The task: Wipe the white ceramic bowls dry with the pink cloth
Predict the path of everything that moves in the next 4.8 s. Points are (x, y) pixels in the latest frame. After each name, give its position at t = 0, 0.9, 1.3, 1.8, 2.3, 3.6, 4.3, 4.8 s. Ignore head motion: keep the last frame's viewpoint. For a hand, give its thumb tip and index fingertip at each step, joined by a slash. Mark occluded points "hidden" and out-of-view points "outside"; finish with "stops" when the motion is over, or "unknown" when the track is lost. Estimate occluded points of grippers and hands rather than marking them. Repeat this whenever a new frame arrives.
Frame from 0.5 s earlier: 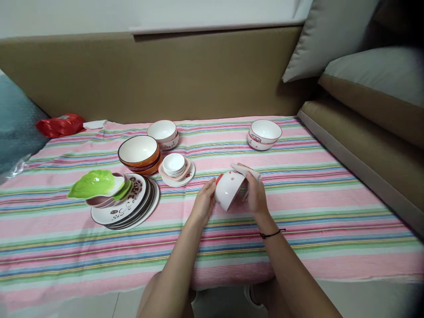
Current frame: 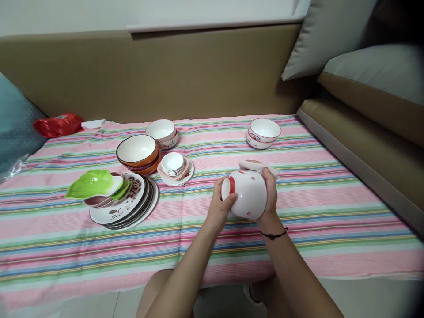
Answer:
white ceramic bowl with red rim and floral print: (246, 194) (226, 198) (229, 202) (227, 204) (231, 206) (221, 199) (220, 196) (219, 190)
pale pink cloth: (258, 167) (244, 181) (248, 176) (245, 179) (239, 180) (232, 182) (227, 184) (218, 193)
left hand: (235, 192)/(229, 177) (212, 184)/(217, 175) (218, 190)/(222, 177) (211, 183)/(221, 178) (217, 187)/(221, 179) (205, 178)/(222, 177) (199, 179)/(220, 180) unknown
right hand: (265, 167)/(247, 164) (247, 183)/(229, 178) (249, 176)/(233, 171) (247, 180)/(227, 177) (244, 180)/(227, 181) (231, 185)/(217, 177) (217, 195)/(208, 187) (221, 204)/(203, 193)

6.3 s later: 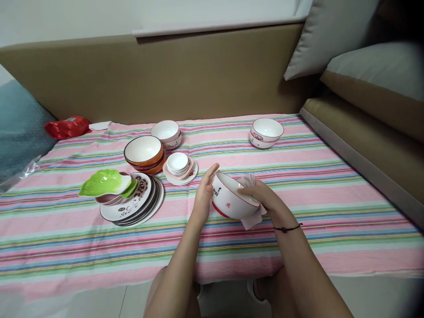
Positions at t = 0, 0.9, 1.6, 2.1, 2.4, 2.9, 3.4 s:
white ceramic bowl with red rim and floral print: (234, 197) (206, 191) (226, 189) (233, 191) (237, 204) (213, 180) (237, 202)
pale pink cloth: (254, 208) (232, 189) (246, 189) (246, 168) (241, 174) (239, 184) (252, 172)
left hand: (211, 185)/(219, 168) (185, 176)/(198, 180) (203, 177)/(207, 165) (215, 180)/(222, 174) (218, 184)/(226, 181) (194, 175)/(205, 171) (217, 181)/(227, 179)
right hand: (235, 190)/(234, 187) (235, 179)/(229, 166) (245, 178)/(236, 170) (252, 167)/(237, 162) (248, 170)/(229, 172) (248, 174)/(233, 163) (260, 166)/(245, 165)

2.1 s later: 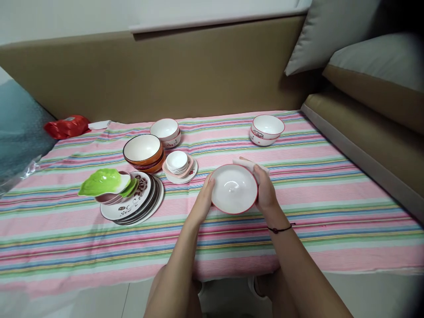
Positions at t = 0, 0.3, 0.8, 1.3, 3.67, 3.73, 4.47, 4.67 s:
white ceramic bowl with red rim and floral print: (233, 189) (237, 202) (213, 178) (237, 200) hidden (213, 178) (235, 191) (240, 183)
pale pink cloth: (246, 165) (241, 172) (239, 182) (252, 169) (218, 190) (221, 191) (246, 199) (251, 200)
left hand: (214, 178)/(222, 172) (218, 182)/(226, 179) (194, 173)/(205, 169) (217, 179)/(227, 177) unknown
right hand: (252, 165)/(236, 160) (248, 167)/(228, 170) (248, 171)/(233, 161) (260, 163)/(245, 163) (209, 210)/(208, 190) (212, 206)/(211, 187) unknown

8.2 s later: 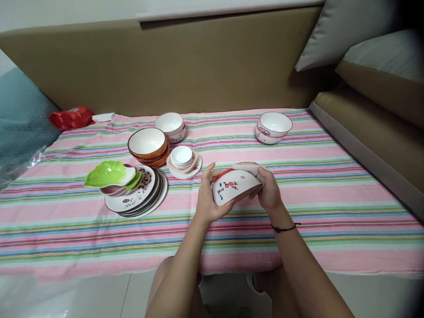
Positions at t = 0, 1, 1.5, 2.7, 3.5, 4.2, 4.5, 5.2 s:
white ceramic bowl with red rim and floral print: (236, 186) (232, 183) (234, 185) (233, 186) (233, 185) (230, 187) (231, 186) (246, 176)
pale pink cloth: (248, 168) (251, 172) (251, 170) (255, 175) (249, 168) (239, 180) (240, 178) (267, 183)
left hand: (238, 200)/(215, 163) (232, 196)/(203, 163) (234, 191)/(215, 162) (225, 185)/(204, 164) (231, 188)/(209, 160) (241, 198)/(220, 161) (242, 194)/(220, 160) (245, 185)/(227, 163)
right hand: (257, 166)/(236, 167) (256, 166)/(240, 168) (257, 165)/(240, 166) (262, 166)/(243, 167) (258, 165)/(236, 162) (231, 198)/(226, 174) (237, 185)/(228, 171) (253, 169)/(256, 166)

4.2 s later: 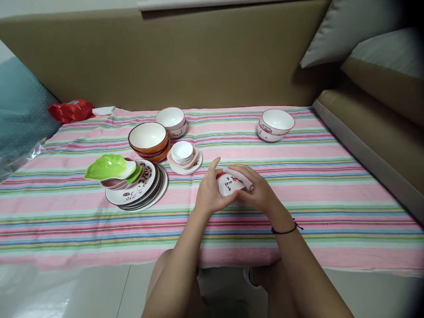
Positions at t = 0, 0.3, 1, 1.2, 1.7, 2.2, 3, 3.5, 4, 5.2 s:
white ceramic bowl with red rim and floral print: (230, 183) (231, 182) (246, 173) (240, 174) (236, 180) (234, 183) (228, 185) stops
pale pink cloth: (238, 176) (240, 175) (267, 180) (260, 184) (257, 174) (252, 171) (238, 179) (243, 168) (247, 171) (243, 169)
left hand: (241, 194)/(220, 157) (241, 190)/(220, 156) (244, 181)/(228, 159) (221, 175)/(223, 161) (217, 179)/(224, 167) (219, 186)/(220, 167) (221, 184)/(217, 165) (215, 186)/(209, 164) (207, 178)/(206, 166) (207, 180)/(205, 167)
right hand: (230, 193)/(226, 170) (237, 181)/(228, 167) (253, 166)/(256, 163) (256, 164)/(250, 162) (269, 160)/(241, 162) (255, 174)/(239, 165) (236, 181)/(226, 170) (258, 164)/(233, 164) (261, 163)/(235, 163) (257, 168)/(232, 164)

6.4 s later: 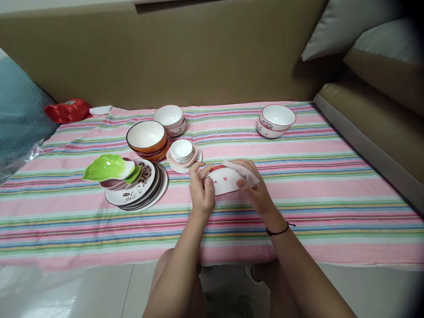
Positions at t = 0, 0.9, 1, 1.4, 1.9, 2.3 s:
white ceramic bowl with red rim and floral print: (226, 180) (238, 181) (242, 181) (233, 181) (230, 183) (232, 184)
pale pink cloth: (242, 172) (257, 170) (264, 168) (254, 169) (245, 171) (241, 176)
left hand: (209, 178)/(205, 164) (209, 161)/(221, 162) (211, 161)/(228, 165) (207, 167)/(224, 170) (205, 167)/(221, 172) (212, 167)/(225, 175)
right hand: (235, 180)/(227, 163) (255, 176)/(240, 163) (257, 174)/(243, 162) (243, 173)/(235, 162) (239, 178)/(228, 165) (240, 181)/(225, 171)

